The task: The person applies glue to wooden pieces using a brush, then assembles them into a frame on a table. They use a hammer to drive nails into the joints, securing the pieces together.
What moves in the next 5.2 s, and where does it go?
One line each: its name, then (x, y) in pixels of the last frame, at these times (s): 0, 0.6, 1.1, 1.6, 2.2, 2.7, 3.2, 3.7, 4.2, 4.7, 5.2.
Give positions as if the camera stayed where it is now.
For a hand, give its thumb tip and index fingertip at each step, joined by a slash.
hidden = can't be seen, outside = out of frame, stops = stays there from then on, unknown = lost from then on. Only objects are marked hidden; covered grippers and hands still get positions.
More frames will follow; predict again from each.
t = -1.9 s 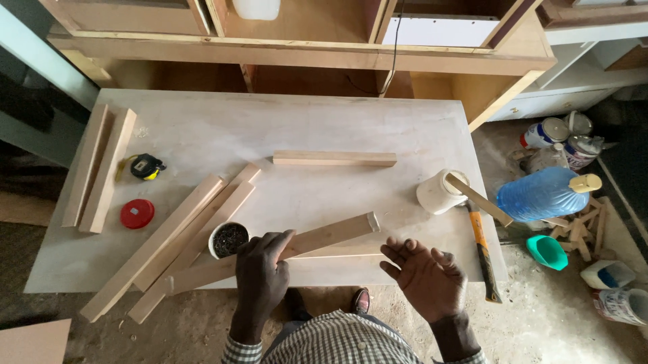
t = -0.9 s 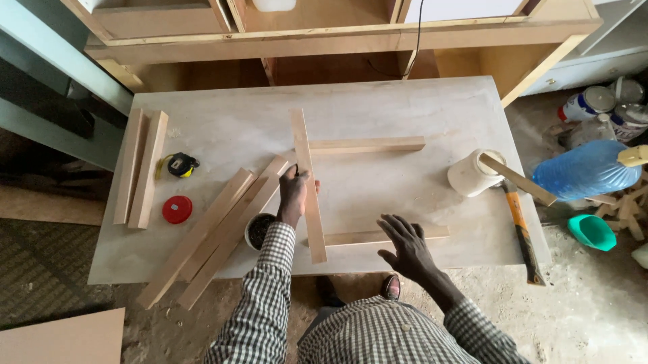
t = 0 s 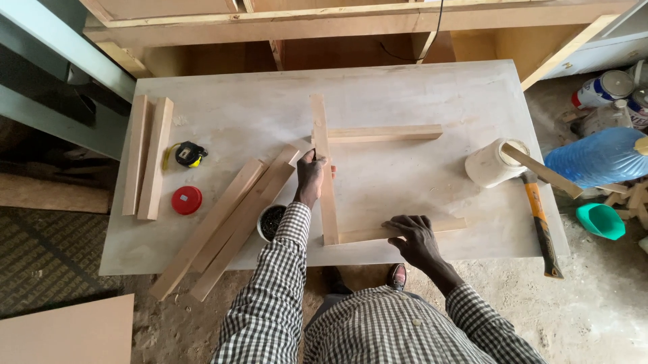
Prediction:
orange-handled claw hammer: (539, 216) (539, 216) (539, 216) (546, 218) (567, 255) (467, 328) (457, 329) (483, 345) (450, 322) (428, 315) (412, 309)
long wooden strip: (209, 227) (209, 227) (209, 227) (209, 227) (209, 227) (209, 227) (221, 210) (209, 206) stops
wooden batten: (245, 207) (245, 207) (245, 207) (245, 207) (245, 207) (245, 207) (238, 205) (225, 196) stops
long wooden strip: (241, 232) (241, 232) (241, 232) (241, 232) (241, 232) (241, 232) (217, 225) (187, 230) stops
left hand: (325, 159)/(319, 152) (325, 161)/(320, 153) (321, 161)/(312, 154) (270, 241)/(269, 231) (281, 227)/(278, 212) (250, 223)/(254, 216) (225, 226)/(204, 203) (257, 228)/(255, 223) (266, 224)/(267, 222) (249, 229)/(248, 224) (274, 247)/(273, 236)
right hand: (388, 242)/(385, 224) (389, 244)/(385, 224) (391, 246)/(391, 216) (535, 244)/(555, 235) (539, 276)/(537, 281) (431, 352)/(439, 342) (423, 356)/(430, 344) (440, 348)/(447, 347) (429, 341)/(432, 339) (414, 337)/(417, 331) (397, 332)/(406, 327)

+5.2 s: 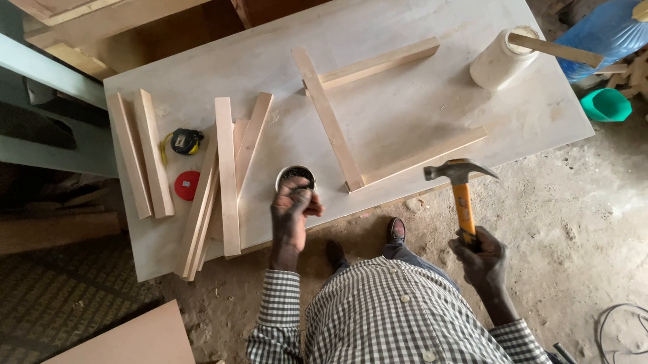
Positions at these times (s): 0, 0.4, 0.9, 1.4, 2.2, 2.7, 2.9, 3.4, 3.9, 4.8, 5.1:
orange-handled claw hammer: (465, 212) (451, 210) (426, 215) (404, 210) (388, 205) (390, 196) (397, 197) (418, 197) (378, 177) (376, 181) (376, 182)
left hand: (309, 193)/(304, 182) (340, 187)/(339, 185) (359, 179)/(361, 180) (360, 181)/(361, 181) (358, 180)/(358, 180) (359, 180)/(359, 180) (360, 180)/(360, 180) (352, 183)/(355, 175) (354, 195)/(346, 188) (351, 172)/(348, 174) (350, 172)/(347, 173)
right hand: (451, 242)/(459, 235) (438, 233)/(440, 226) (419, 235)/(419, 232) (403, 232)/(404, 216) (390, 226)/(385, 192) (398, 218)/(392, 196) (401, 220)/(401, 191) (406, 213)/(413, 208) (370, 192)/(367, 182) (367, 192)/(369, 188) (367, 192)/(370, 190)

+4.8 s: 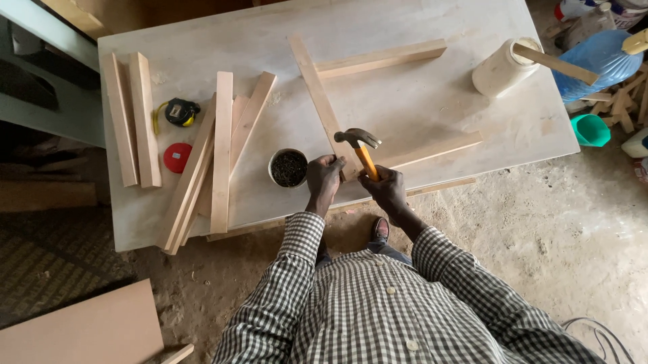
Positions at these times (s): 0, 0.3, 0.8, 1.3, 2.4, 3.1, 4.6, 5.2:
orange-handled claw hammer: (371, 170) (369, 171) (369, 169) (369, 167) (368, 170) (382, 193) (393, 177) (397, 192)
left hand: (345, 160)/(342, 161) (345, 159)/(341, 160) (338, 166)/(336, 153) (347, 180)/(348, 170) (348, 177)/(346, 174) (341, 178)/(341, 175) (339, 181)/(340, 177) (341, 181)/(340, 181)
right hand: (361, 180)/(362, 177) (360, 180)/(363, 179) (359, 179)/(362, 178) (359, 177)/(361, 176) (359, 178)/(361, 174) (385, 209)/(384, 188) (396, 196)/(397, 165) (400, 209)/(398, 189)

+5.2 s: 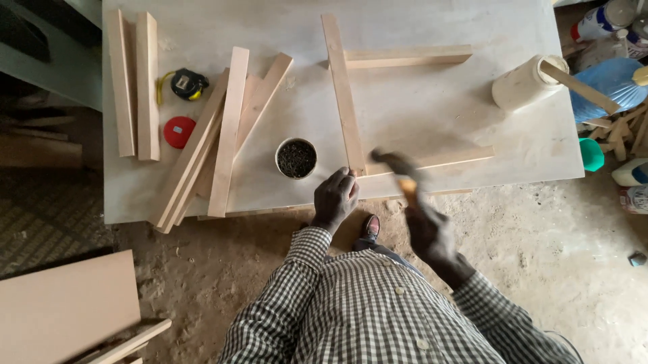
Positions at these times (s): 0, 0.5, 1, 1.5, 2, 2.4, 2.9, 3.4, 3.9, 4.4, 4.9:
orange-handled claw hammer: (411, 194) (400, 190) (411, 189) (410, 200) (414, 202) (416, 204) (414, 206) (409, 199) (401, 190) (391, 185) (399, 179)
left hand: (354, 176)/(354, 176) (350, 177)/(352, 172) (332, 171)/(334, 163) (302, 157)/(304, 158) (303, 154)/(303, 153) (302, 154)/(303, 147) (323, 163)/(324, 162) (353, 162)/(355, 159) (360, 161)/(362, 161) stops
right hand: (412, 212)/(413, 192) (403, 208)/(398, 192) (408, 211)/(412, 183) (407, 219)/(412, 195) (410, 222)/(417, 199) (412, 222)/(419, 198) (411, 225)/(417, 202) (405, 225)/(407, 208) (398, 213)/(400, 192) (391, 212)/(388, 189) (396, 205)/(401, 169)

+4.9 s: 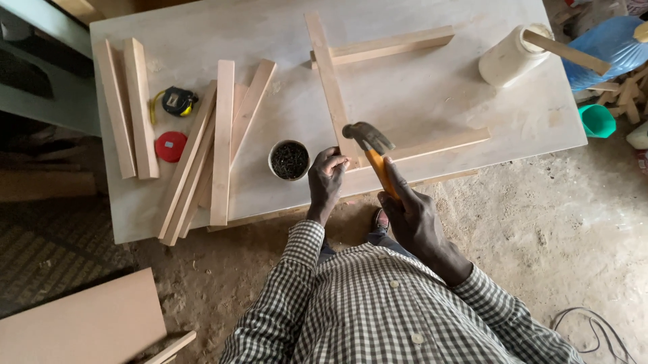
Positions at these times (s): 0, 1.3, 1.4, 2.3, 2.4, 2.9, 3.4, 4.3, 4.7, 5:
orange-handled claw hammer: (383, 174) (403, 189) (404, 188) (388, 189) (380, 185) (387, 180) (387, 179) (422, 203) stops
left hand: (348, 162)/(349, 159) (348, 173)/(345, 161) (348, 173)/(345, 162) (334, 136)/(323, 131) (337, 128)/(324, 127) (336, 131)/(335, 137) (336, 131)/(331, 135) (288, 159)/(289, 160) (285, 156)/(283, 157) (293, 155)/(292, 150)
right hand: (383, 201)/(383, 165) (401, 210)/(405, 181) (404, 210)/(408, 181) (390, 214)/(389, 180) (385, 210)/(384, 176) (385, 202)/(384, 176) (384, 204)/(382, 177) (418, 225)/(423, 199) stops

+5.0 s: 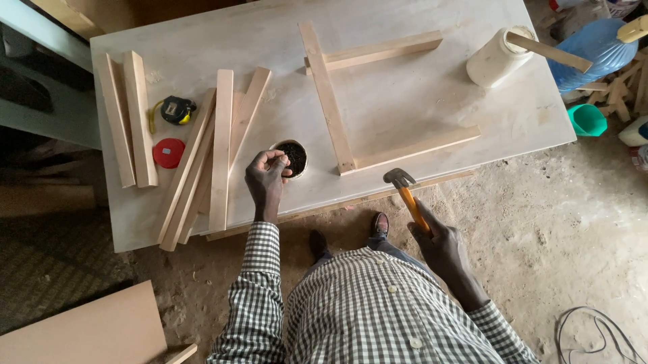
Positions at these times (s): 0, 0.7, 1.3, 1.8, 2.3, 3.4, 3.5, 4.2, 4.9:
orange-handled claw hammer: (412, 206) (407, 203) (390, 191) (370, 188) (372, 184) (404, 184) (410, 198) (388, 196) (422, 183)
left hand: (286, 159)/(284, 155) (305, 161)/(306, 152) (341, 166)/(344, 165) (341, 166)/(342, 166) (343, 166)/(342, 166) (345, 146)/(337, 145) (343, 146)/(336, 146) (331, 146)/(324, 150) (327, 160)/(330, 165)
right hand: (411, 228)/(415, 202) (404, 224)/(408, 206) (389, 213)/(390, 197) (380, 211)/(378, 180) (379, 208)/(375, 178) (395, 206)/(407, 177) (392, 210)/(402, 182) (387, 221)/(389, 199) (416, 195)/(418, 195)

